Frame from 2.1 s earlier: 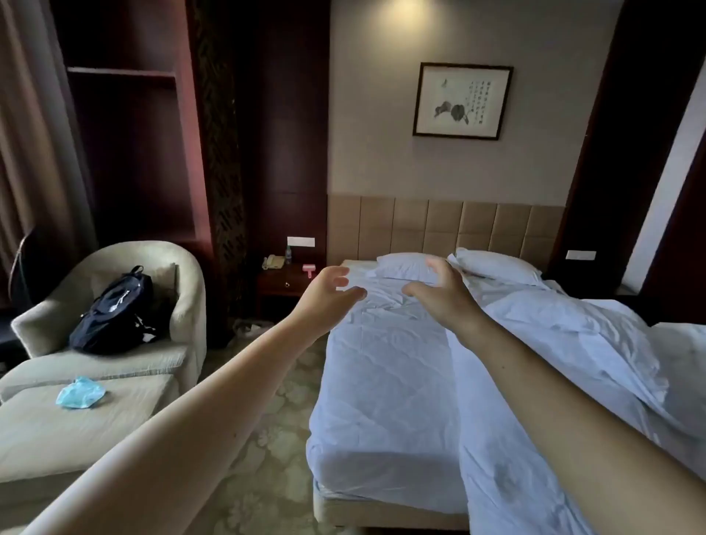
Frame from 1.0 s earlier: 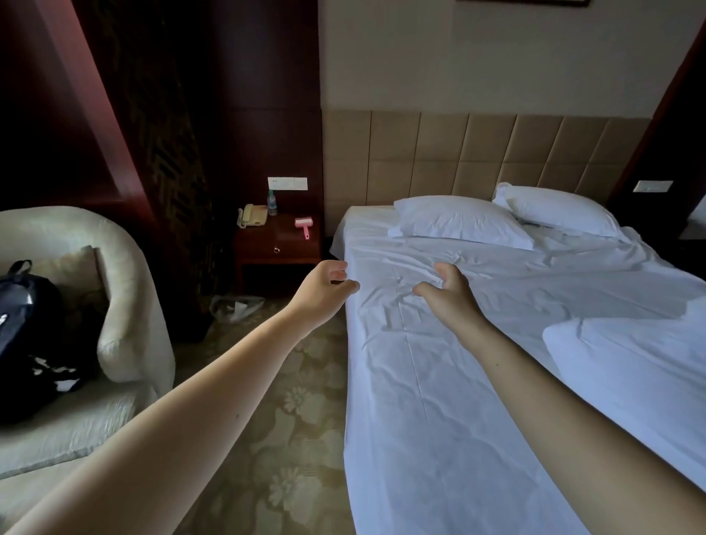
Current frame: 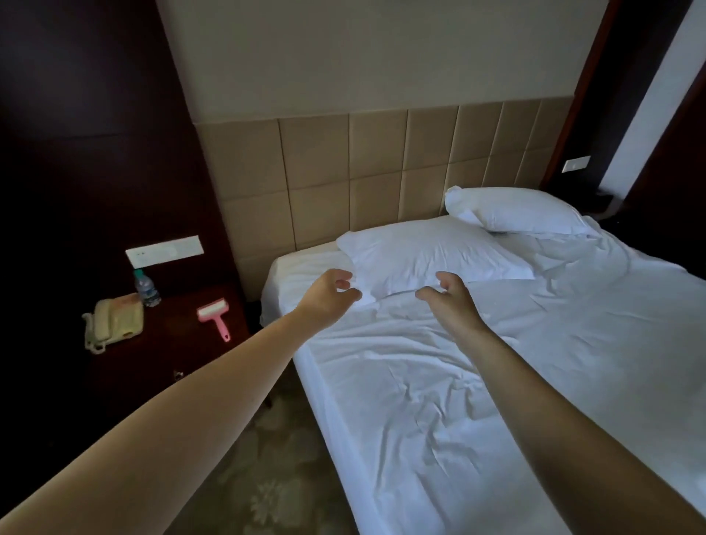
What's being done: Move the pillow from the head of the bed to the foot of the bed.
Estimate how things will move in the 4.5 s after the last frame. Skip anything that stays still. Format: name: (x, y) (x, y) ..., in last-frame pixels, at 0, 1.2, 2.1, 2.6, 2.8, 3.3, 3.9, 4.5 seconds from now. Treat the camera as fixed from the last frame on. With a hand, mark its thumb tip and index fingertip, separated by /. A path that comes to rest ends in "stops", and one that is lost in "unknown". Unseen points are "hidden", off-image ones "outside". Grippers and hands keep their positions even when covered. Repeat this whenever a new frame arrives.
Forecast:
white pillow: (430, 256) (430, 256) (419, 270) (416, 270) (432, 273) (514, 336) outside outside
left hand: (359, 289)/(350, 272) (389, 223)/(390, 222) (403, 229)/(392, 234) (405, 197)/(407, 202) (414, 188)/(417, 195) (477, 209)/(480, 221) (653, 293)/(658, 317) outside
right hand: (419, 287)/(436, 270) (407, 239)/(422, 250) (418, 247)/(421, 259) (427, 223)/(431, 222) (438, 219)/(444, 218) (531, 261)/(543, 264) outside outside

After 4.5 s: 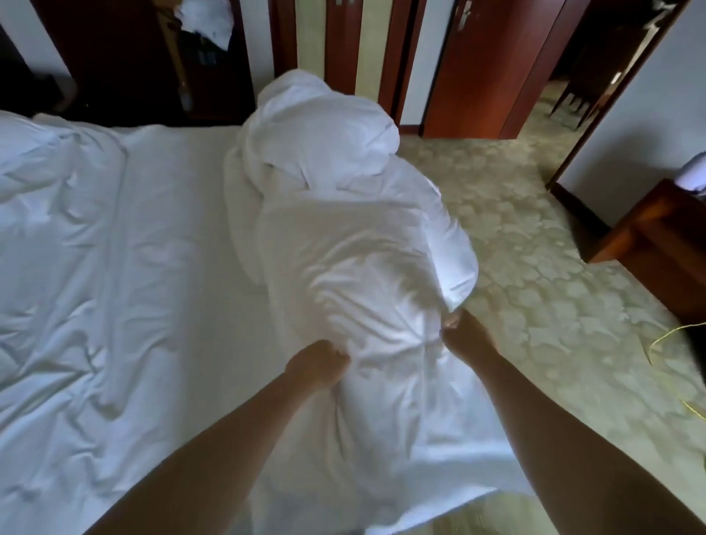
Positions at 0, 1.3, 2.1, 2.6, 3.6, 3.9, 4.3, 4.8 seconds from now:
white pillow: (381, 336) (309, 258) (309, 258) (309, 258) hidden hidden hidden hidden
left hand: (344, 348)/(333, 359) (222, 310)/(223, 295) (630, 345)/(631, 346) (643, 264)/(640, 260) (509, 113)/(504, 112) (458, 88)/(452, 89) (406, 63)/(401, 65) (342, 39)/(335, 43)
right hand: (439, 331)/(442, 326) (290, 304)/(299, 280) (671, 367)/(669, 349) (690, 275)/(679, 264) (529, 104)/(519, 102) (474, 79)/(467, 78) (420, 50)/(414, 51) (351, 25)/(342, 26)

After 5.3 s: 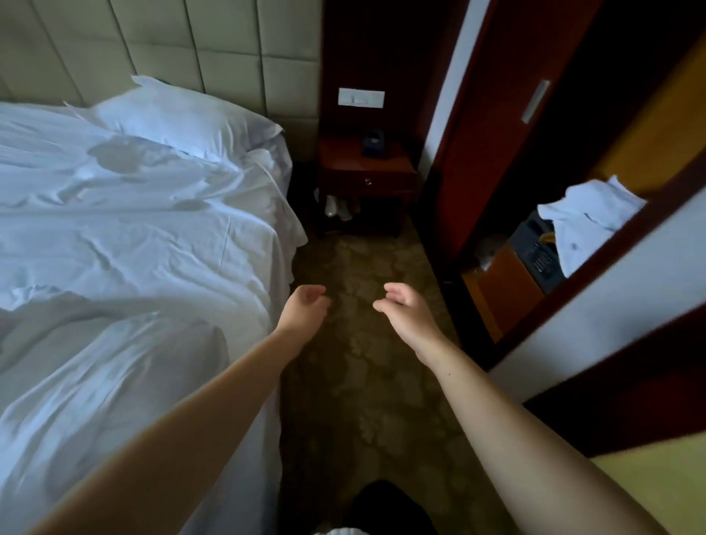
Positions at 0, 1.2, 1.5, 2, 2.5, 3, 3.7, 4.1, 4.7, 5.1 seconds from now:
white pillow: (185, 119) (185, 119) (185, 119) (185, 119) (195, 117) (191, 117) (195, 86) (192, 78) (227, 94) (219, 101)
left hand: (325, 297)/(322, 287) (254, 88)/(249, 91) (228, 77)/(223, 79) (201, 77)/(196, 80) (193, 108)/(185, 119) (184, 98)/(178, 127) (166, 72)/(176, 84) (163, 53)/(172, 72) (221, 65)/(215, 91) (218, 69)/(208, 104)
right hand: (376, 299)/(384, 281) (276, 80)/(274, 77) (252, 63)/(250, 61) (219, 68)/(217, 68) (207, 93)/(216, 98) (197, 94)/(213, 105) (185, 51)/(191, 62) (174, 36)/(177, 50) (196, 45)/(198, 58) (167, 40)/(175, 54)

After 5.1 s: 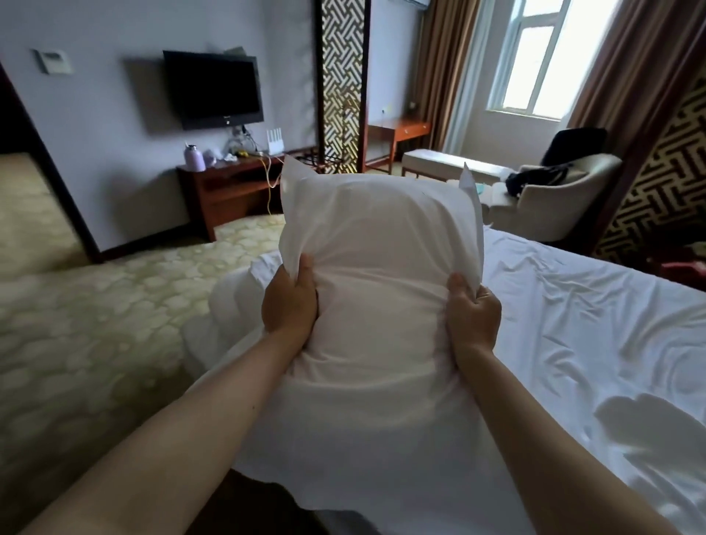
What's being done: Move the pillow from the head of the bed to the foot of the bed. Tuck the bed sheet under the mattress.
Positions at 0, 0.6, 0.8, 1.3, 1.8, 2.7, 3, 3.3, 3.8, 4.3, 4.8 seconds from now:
white pillow: (381, 325) (331, 221) (318, 210) (319, 228) (313, 223) hidden hidden hidden hidden hidden hidden
white bed sheet: (585, 342) (585, 342) (585, 342) (585, 342) (585, 342) (585, 342) (585, 342) (585, 342) (585, 342) (585, 342) (700, 532)
left hand: (302, 251)/(295, 259) (282, 171)/(282, 185) (282, 167)/(282, 180) (301, 216)/(295, 207) (345, 233)/(351, 220) (613, 456)/(628, 454) outside outside outside outside outside
right hand: (458, 273)/(452, 287) (384, 192)/(381, 204) (368, 189)/(367, 199) (354, 232)/(358, 244) (366, 250)/(375, 254) outside outside outside outside outside outside

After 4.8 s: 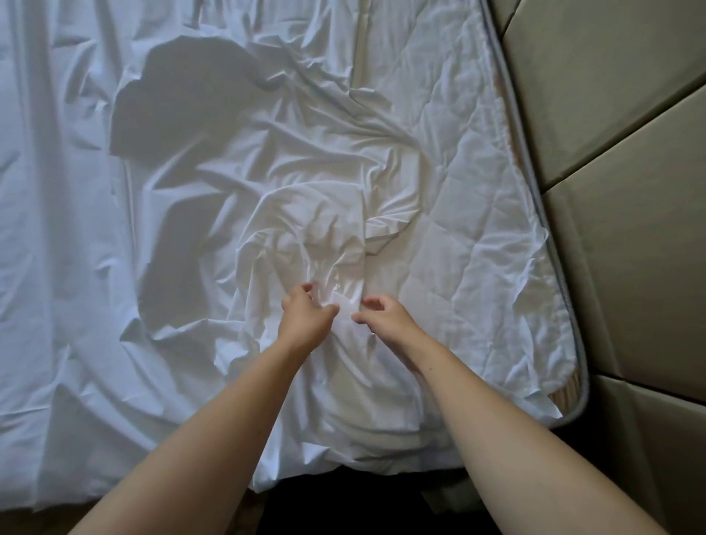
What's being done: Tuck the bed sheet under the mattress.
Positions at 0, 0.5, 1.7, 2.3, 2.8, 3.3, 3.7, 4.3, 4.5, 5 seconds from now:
white bed sheet: (199, 243) (210, 233) (289, 156) (367, 117) (387, 160) (389, 188) (395, 182) (395, 181) (390, 180) (331, 133)
left hand: (335, 304)/(312, 284) (388, 289)/(395, 298) (614, 256)/(557, 291) outside/(684, 233) (623, 245)/(596, 266) (566, 287)/(570, 279) (568, 279)/(558, 278) (566, 286)/(550, 275) (569, 279)/(570, 286) (504, 136)/(519, 127)
right hand: (353, 317)/(358, 307) (405, 310)/(401, 311) outside (665, 378)/(638, 399) (600, 390)/(616, 383) (580, 389)/(614, 369) (543, 332)/(560, 309) (570, 325)/(554, 329) (567, 320)/(554, 327) (541, 181)/(549, 157)

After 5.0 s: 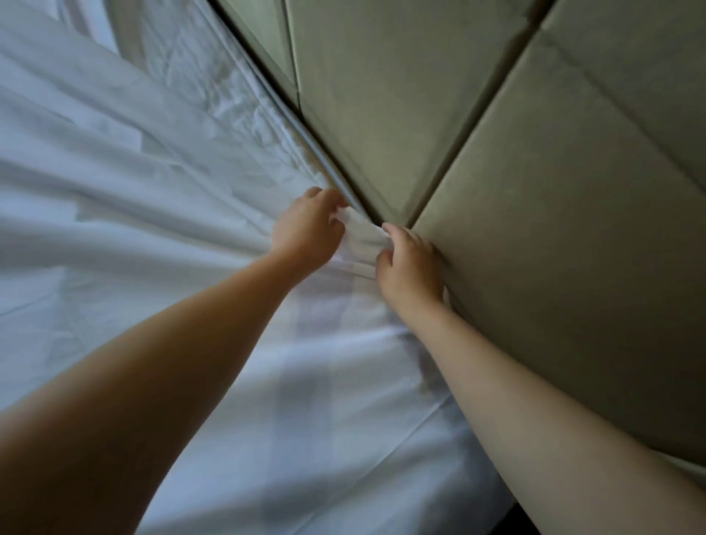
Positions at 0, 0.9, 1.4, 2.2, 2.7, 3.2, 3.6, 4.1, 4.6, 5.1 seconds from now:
white bed sheet: (176, 248) (57, 179) (97, 60) (158, 128) (180, 120) (178, 124) (168, 141) (183, 144) (203, 161) (220, 196)
left hand: (333, 219)/(345, 203) (202, 186)/(213, 168) (251, 7)/(262, 5) (303, 118)/(304, 111) (299, 119)/(296, 120) (307, 121)/(303, 126) (308, 128)/(310, 136) (321, 150)/(319, 149) (338, 165)/(335, 157) (371, 214)/(366, 217)
right hand: (388, 251)/(386, 221) (254, 212)/(266, 209) (299, 107)/(295, 73) (302, 133)/(300, 120) (311, 153)/(304, 129) (316, 150)/(306, 162) (314, 151)/(312, 138) (317, 161)/(303, 172) (347, 189)/(346, 199) (374, 221)/(380, 223)

